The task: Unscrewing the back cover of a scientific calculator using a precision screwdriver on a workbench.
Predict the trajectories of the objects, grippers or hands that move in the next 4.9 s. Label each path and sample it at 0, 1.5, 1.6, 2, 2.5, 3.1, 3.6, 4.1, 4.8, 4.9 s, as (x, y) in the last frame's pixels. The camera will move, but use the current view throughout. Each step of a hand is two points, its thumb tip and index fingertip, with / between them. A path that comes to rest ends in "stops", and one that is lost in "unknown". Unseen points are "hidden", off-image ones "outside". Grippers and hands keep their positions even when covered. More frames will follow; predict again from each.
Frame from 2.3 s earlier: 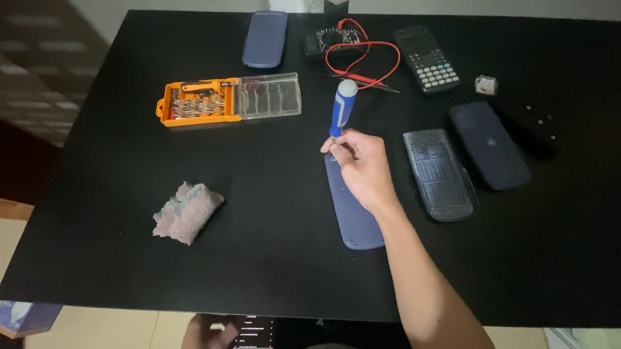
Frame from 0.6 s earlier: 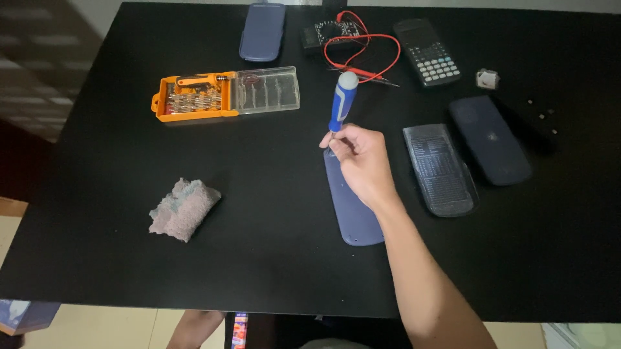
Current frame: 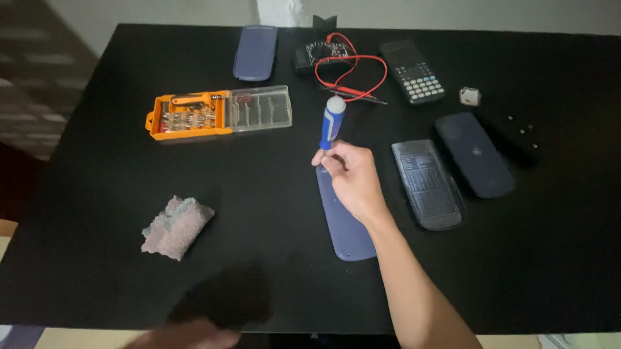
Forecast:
blue and white precision screwdriver: (331, 127) (325, 135) (326, 137) (326, 137) (325, 138) (322, 139) (321, 140) (319, 140) (331, 141) (330, 140)

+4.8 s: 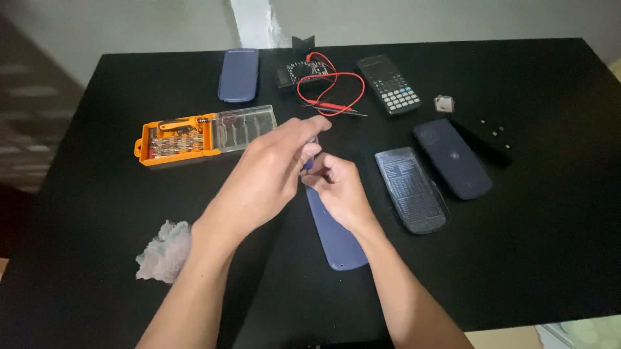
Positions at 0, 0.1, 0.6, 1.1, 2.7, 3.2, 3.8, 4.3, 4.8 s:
blue and white precision screwdriver: (310, 158) (308, 157) (302, 150) (303, 149) (290, 143) (290, 144) (292, 140) (291, 141) (304, 145)
left hand: (313, 146)/(326, 132) (312, 144)/(326, 124) (309, 150)/(323, 112) (312, 151)/(318, 129) (306, 149)/(297, 115) (304, 151)/(299, 108) (294, 149)/(303, 109) (299, 148)/(301, 115) (313, 151)/(310, 119)

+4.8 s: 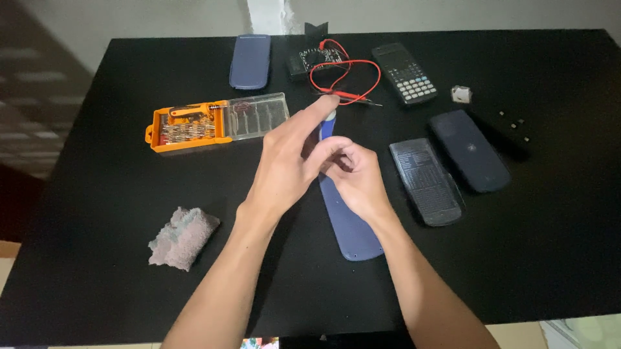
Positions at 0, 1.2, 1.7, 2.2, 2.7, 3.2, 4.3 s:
blue and white precision screwdriver: (327, 130) (319, 133) (319, 139) (323, 141) (318, 140) (314, 140) (313, 146)
left hand: (339, 135)/(337, 101) (327, 140)/(339, 100) (332, 148)/(336, 106) (330, 148)/(342, 108) (324, 149)/(333, 93) (326, 148)/(331, 110) (325, 155)/(334, 117)
right hand: (317, 159)/(318, 158) (316, 163)/(315, 158) (318, 164)/(312, 162) (313, 163)/(310, 162) (317, 166)/(312, 163) stops

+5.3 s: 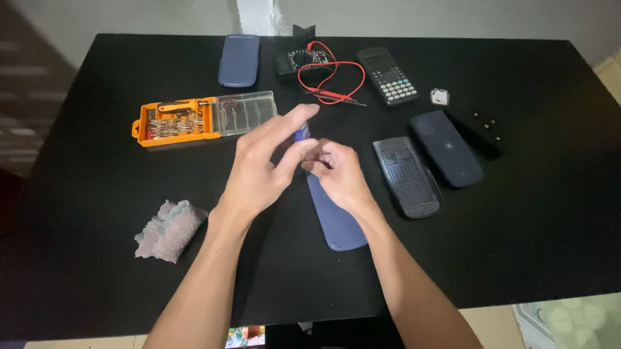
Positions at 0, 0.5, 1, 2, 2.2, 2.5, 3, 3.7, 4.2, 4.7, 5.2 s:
blue and white precision screwdriver: (302, 137) (301, 138) (302, 138) (292, 131) (293, 132) (304, 136) (305, 132) (311, 125) (311, 122) (316, 119) (312, 127)
left hand: (314, 139)/(318, 103) (320, 143)/(321, 93) (313, 145)/(317, 100) (304, 134)/(306, 94) (307, 134)/(306, 93) (320, 141)/(320, 105) (310, 132)/(322, 90) (315, 119)/(329, 97) (318, 125)/(328, 85) (330, 120)/(332, 91) (306, 115)/(324, 93)

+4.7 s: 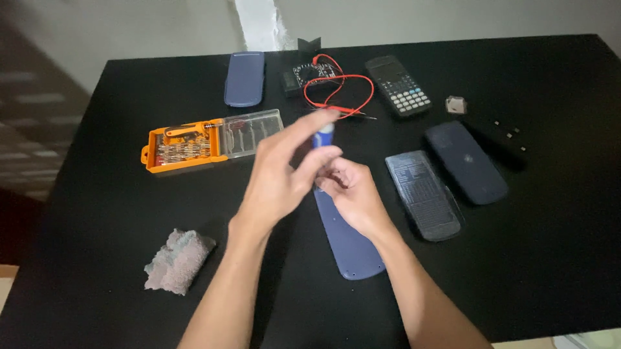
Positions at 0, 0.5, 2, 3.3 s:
left hand: (336, 149)/(336, 118) (310, 145)/(328, 121) (312, 153)/(328, 126) (332, 166)/(319, 117)

